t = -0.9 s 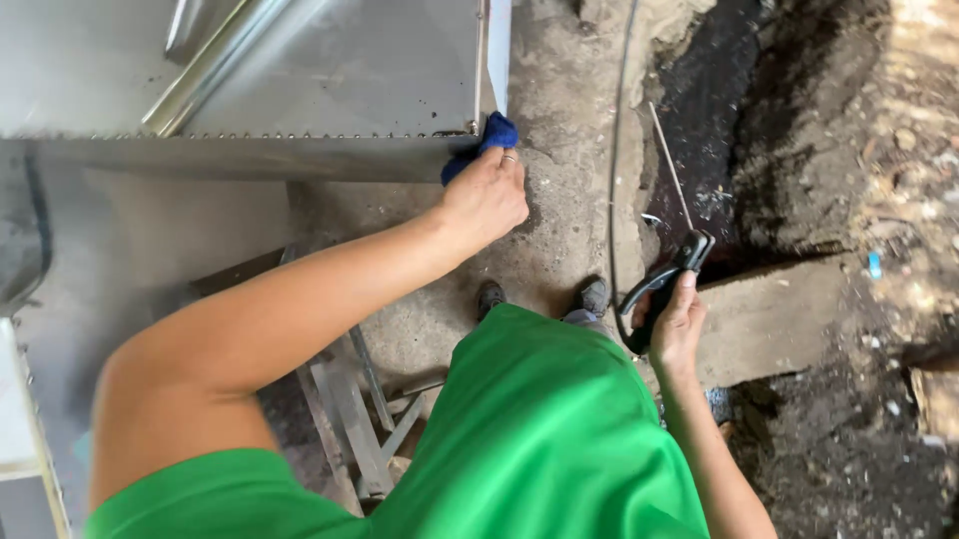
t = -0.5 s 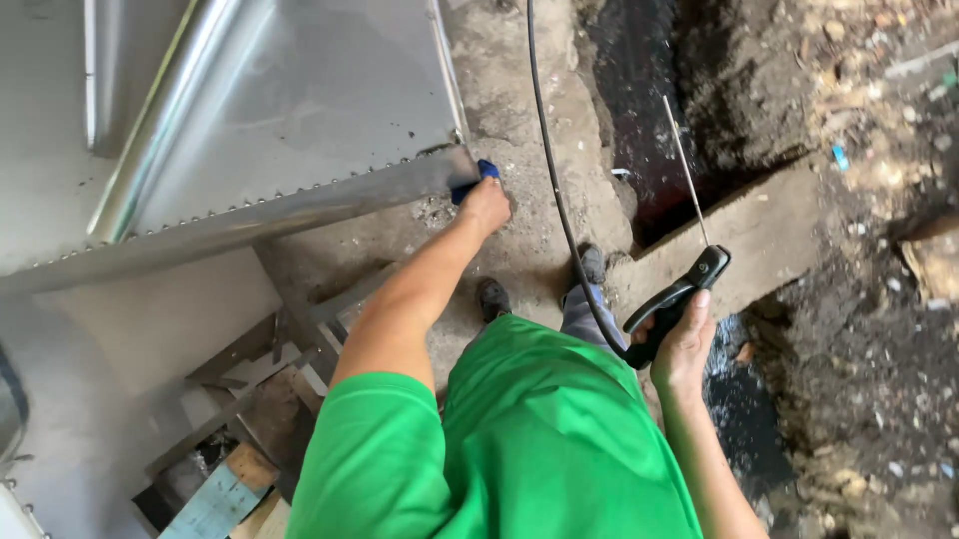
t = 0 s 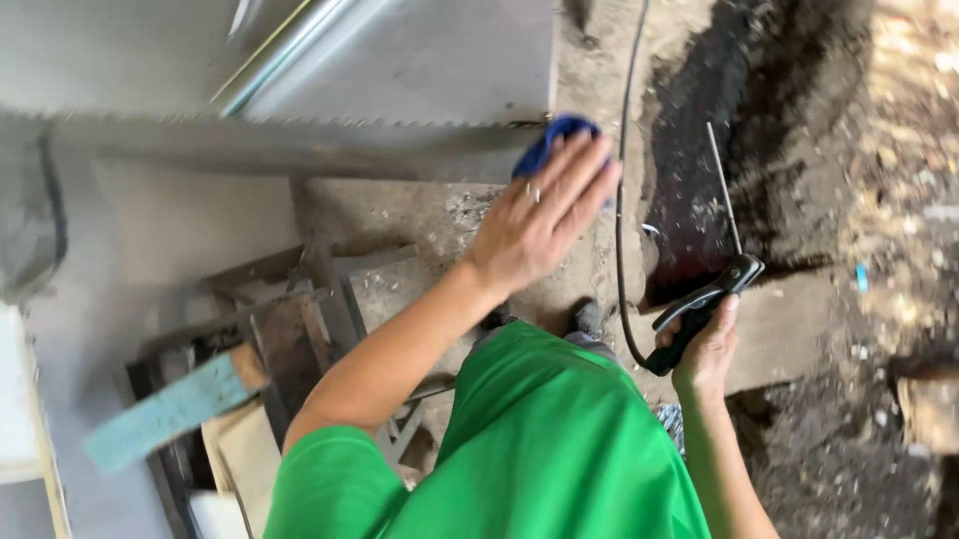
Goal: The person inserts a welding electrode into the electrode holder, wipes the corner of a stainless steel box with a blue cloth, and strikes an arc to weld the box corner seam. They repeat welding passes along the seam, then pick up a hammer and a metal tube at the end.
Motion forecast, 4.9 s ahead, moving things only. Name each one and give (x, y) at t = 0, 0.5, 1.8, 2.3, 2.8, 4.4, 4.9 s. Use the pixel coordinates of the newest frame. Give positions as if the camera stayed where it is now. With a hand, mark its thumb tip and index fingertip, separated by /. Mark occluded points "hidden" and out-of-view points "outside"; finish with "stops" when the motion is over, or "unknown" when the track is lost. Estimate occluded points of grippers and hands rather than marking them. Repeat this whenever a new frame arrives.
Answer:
blue cloth: (560, 144) (367, 120) (168, 114) (370, 176) (513, 187) (454, 34) (438, 35)
black electrode holder with welding rod: (703, 311) (684, 303) (687, 305) (670, 315) (667, 297) (683, 299) (685, 304)
left hand: (591, 200)/(616, 171) (394, 152)/(402, 110) (135, 125)/(135, 124) (342, 166)/(348, 151) (497, 172)/(496, 167) (441, 8)/(426, 10) unknown
right hand: (741, 302)/(691, 314) (713, 283)/(672, 308) (724, 286)/(683, 304) (699, 291)/(663, 313) (693, 279)/(657, 305) (710, 278)/(667, 301) (716, 285)/(671, 303)

